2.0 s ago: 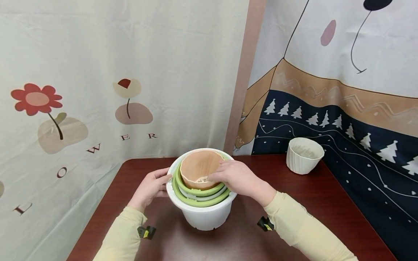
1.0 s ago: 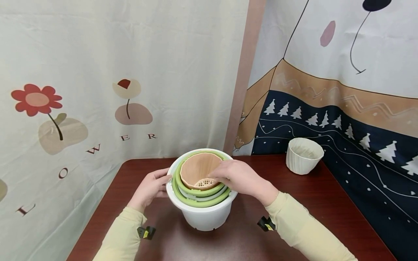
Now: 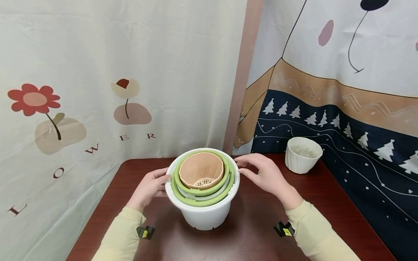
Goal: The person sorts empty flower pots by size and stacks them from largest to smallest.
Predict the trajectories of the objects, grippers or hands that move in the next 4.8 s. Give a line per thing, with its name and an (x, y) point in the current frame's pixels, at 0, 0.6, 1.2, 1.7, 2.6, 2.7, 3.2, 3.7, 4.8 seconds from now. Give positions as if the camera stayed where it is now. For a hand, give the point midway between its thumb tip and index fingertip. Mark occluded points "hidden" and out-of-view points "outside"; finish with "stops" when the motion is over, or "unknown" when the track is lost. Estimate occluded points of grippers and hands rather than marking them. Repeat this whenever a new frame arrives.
right hand: (231, 168) (243, 168) (253, 170) (266, 170) (286, 157) (288, 156) (293, 156) (293, 160) (297, 163)

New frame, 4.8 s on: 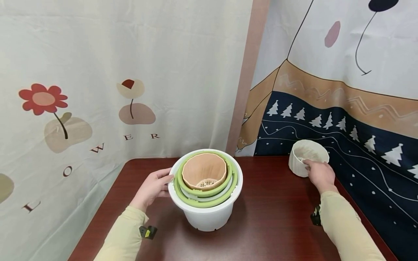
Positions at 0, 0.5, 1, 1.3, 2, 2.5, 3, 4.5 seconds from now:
small cream ribbed flower pot: (308, 158) (305, 161) (298, 161) (290, 159) (280, 157) (272, 154) (264, 149) (235, 132)
right hand: (301, 165) (299, 164) (294, 164) (288, 162) (279, 161) (274, 160) (269, 156) (246, 142)

